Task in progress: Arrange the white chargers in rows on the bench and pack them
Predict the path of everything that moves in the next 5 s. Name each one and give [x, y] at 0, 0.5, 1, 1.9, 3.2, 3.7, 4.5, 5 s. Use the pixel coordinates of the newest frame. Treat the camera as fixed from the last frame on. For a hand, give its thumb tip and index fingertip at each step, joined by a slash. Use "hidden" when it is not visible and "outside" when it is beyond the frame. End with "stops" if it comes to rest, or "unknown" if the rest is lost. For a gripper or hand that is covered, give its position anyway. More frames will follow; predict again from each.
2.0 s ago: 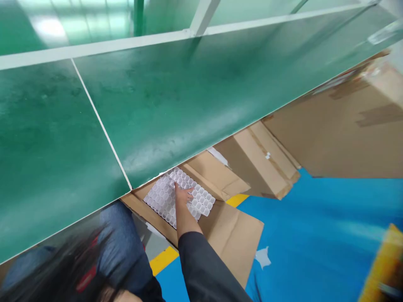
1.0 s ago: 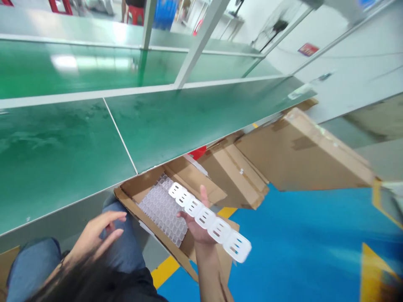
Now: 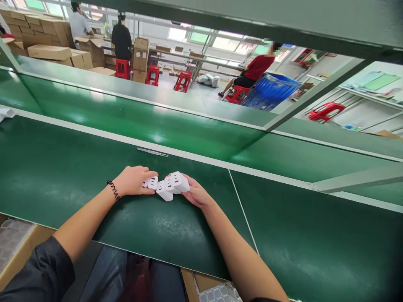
white charger: [164, 191] [166, 191] [160, 187] [156, 190] stops
white charger: [171, 184] [174, 184] [172, 197] [177, 199] [166, 192] [166, 192] [167, 189] [171, 203]
white charger: [179, 181] [183, 181] [176, 181] [177, 182] [178, 192] [181, 192] [178, 191] [184, 193]
left hand: [154, 191]/[157, 177] [163, 197]/[164, 185] [161, 197]/[164, 179] [137, 200]/[150, 168] unknown
right hand: [178, 184]/[171, 175] [180, 182]/[175, 174] [176, 181]/[172, 168] [179, 204]/[170, 195] [174, 198]/[177, 180] [178, 203]/[181, 183] [174, 199]/[177, 185] [182, 202]/[182, 186]

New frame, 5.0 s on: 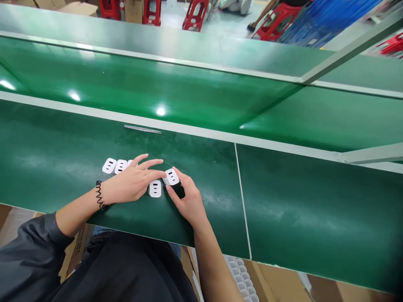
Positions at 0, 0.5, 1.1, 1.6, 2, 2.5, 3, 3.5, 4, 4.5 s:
white charger: [121, 167] hidden hidden [123, 169] [125, 168] [118, 168] [115, 171] [113, 174] [130, 173] hidden
white charger: [130, 163] [133, 165] [136, 167] [133, 164] [133, 164] [122, 167] [112, 166] [118, 170] [138, 171] [140, 176]
white charger: [142, 174] [143, 175] [143, 181] [144, 174] [145, 173] [135, 171] [122, 169] [127, 174] [149, 171] [150, 181]
white charger: [156, 189] [152, 188] [157, 179] [156, 180] [153, 179] hidden hidden hidden [156, 179] [159, 179]
white charger: [172, 176] [160, 180] [166, 181] [165, 180] [165, 179] [164, 179] [164, 178] [163, 180] [162, 182] [168, 180]
left hand: [146, 180]/[166, 178] [142, 181]/[149, 163] [140, 184]/[152, 172] [133, 174]/[134, 144] [120, 179]/[128, 149] [123, 181]/[127, 151] [111, 174]/[117, 157] [115, 183]/[115, 162] [134, 184]/[140, 162] [140, 190]/[148, 167]
right hand: [170, 185]/[172, 168] [154, 196]/[153, 171] [156, 187]/[155, 169] [154, 191]/[155, 166] [141, 177]/[137, 158] [130, 176]/[130, 164] [119, 172]/[117, 163] [119, 164]/[125, 165] [149, 187]/[147, 159] [159, 196]/[155, 165]

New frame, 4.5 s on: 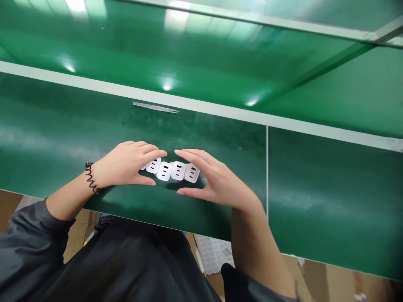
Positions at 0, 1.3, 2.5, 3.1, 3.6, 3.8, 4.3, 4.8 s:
white charger: hidden [142, 164] [124, 162] [124, 166] stops
white charger: hidden [153, 167] [140, 161] stops
white charger: [153, 165] [165, 171] [152, 166] stops
white charger: [165, 171] [177, 175] [163, 171] stops
white charger: [178, 170] [190, 178] [173, 175] stops
white charger: [192, 173] hidden hidden hidden [185, 180] stops
left hand: [153, 180]/[163, 155] [155, 184]/[162, 159] [144, 161]/[152, 153] [145, 160]/[150, 152] [145, 160]/[150, 153] [145, 157]/[150, 153] stops
right hand: [177, 189]/[174, 154] [173, 184]/[175, 168] [159, 178]/[158, 158] [162, 180]/[162, 158] [165, 185]/[167, 161] [166, 187]/[166, 163] stops

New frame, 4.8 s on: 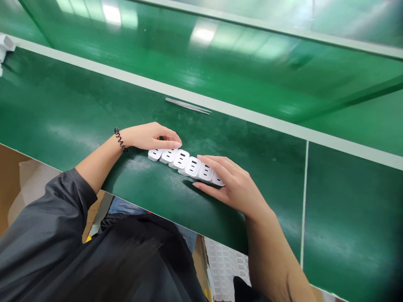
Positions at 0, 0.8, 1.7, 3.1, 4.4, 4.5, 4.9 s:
white charger: [168, 155] [168, 156] [173, 154] [171, 153] [165, 165] [165, 165] [176, 167]
white charger: [180, 159] [180, 159] [186, 158] [183, 159] [176, 167] [176, 167] [188, 169]
white charger: [192, 167] [192, 167] [200, 164] [194, 165] [190, 170] [190, 170] [203, 171]
white charger: [206, 172] [206, 171] [207, 168] [207, 170] [209, 170] [208, 169] [222, 176]
left hand: [178, 146]/[179, 148] [178, 147]/[179, 149] [177, 146]/[178, 148] [175, 171]/[182, 152] [172, 170]/[186, 154] [174, 170]/[186, 154] [185, 175]/[192, 154]
right hand: [195, 182]/[196, 157] [195, 180]/[196, 156] [197, 174]/[197, 155] [197, 180]/[198, 155] [197, 177]/[201, 152] [196, 178]/[200, 153] [197, 179]/[204, 152]

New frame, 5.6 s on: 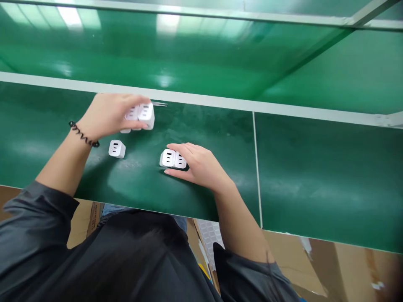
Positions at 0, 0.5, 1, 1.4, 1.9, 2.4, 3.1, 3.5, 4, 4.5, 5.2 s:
white charger: [117, 149] [117, 149] [140, 154] [144, 159] [148, 158] [148, 159] [142, 160] stops
white charger: [129, 135] [114, 112] [114, 113] [114, 113] [114, 113] [114, 113] [114, 113] [114, 118] [118, 117] stops
white charger: [132, 112] [124, 110] [125, 112] [125, 112] [125, 112] [125, 112] [125, 112] [125, 115] [131, 116] stops
white charger: [146, 114] [135, 110] [135, 111] [135, 111] [135, 111] [135, 111] [135, 111] [137, 114] [143, 117] stops
white charger: [167, 159] [166, 158] [164, 154] [156, 160] [158, 161] [158, 163] [154, 163] stops
white charger: [180, 159] [178, 160] [176, 157] [168, 162] [170, 164] [170, 166] [166, 164] stops
left hand: [150, 123]/[146, 103] [131, 124]/[127, 94] [149, 165]/[157, 140] [144, 171]/[160, 137] [148, 169]/[162, 143] [148, 169]/[163, 145] [125, 124]/[112, 91] [126, 128]/[121, 100] [128, 124]/[128, 110] [127, 122]/[127, 107] [128, 126]/[128, 111]
right hand: [165, 170]/[167, 149] [163, 165]/[167, 151] [160, 162]/[164, 147] [154, 171]/[156, 149] [156, 171]/[156, 153] [156, 171]/[156, 155] [168, 143]/[164, 133] [135, 125]/[133, 102] [134, 123]/[133, 111] [135, 122]/[130, 107] [134, 125]/[132, 111]

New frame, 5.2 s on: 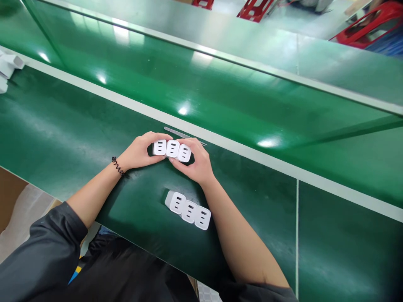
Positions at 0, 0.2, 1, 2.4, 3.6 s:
white charger: [176, 202] [176, 202] [176, 202] [176, 202] [99, 256]
white charger: [173, 148] [172, 148] [162, 153] hidden hidden
white charger: [184, 153] [184, 152] [172, 153] hidden hidden
white charger: [190, 211] [190, 211] [190, 211] [190, 211] [102, 282]
white charger: [203, 218] [203, 218] [203, 218] [203, 218] outside
left hand: [165, 156]/[171, 141] [164, 156]/[170, 141] [173, 164]/[175, 143] unknown
right hand: [171, 156]/[175, 144] [171, 157]/[175, 145] [181, 163]/[174, 136] [190, 150]/[183, 147] outside

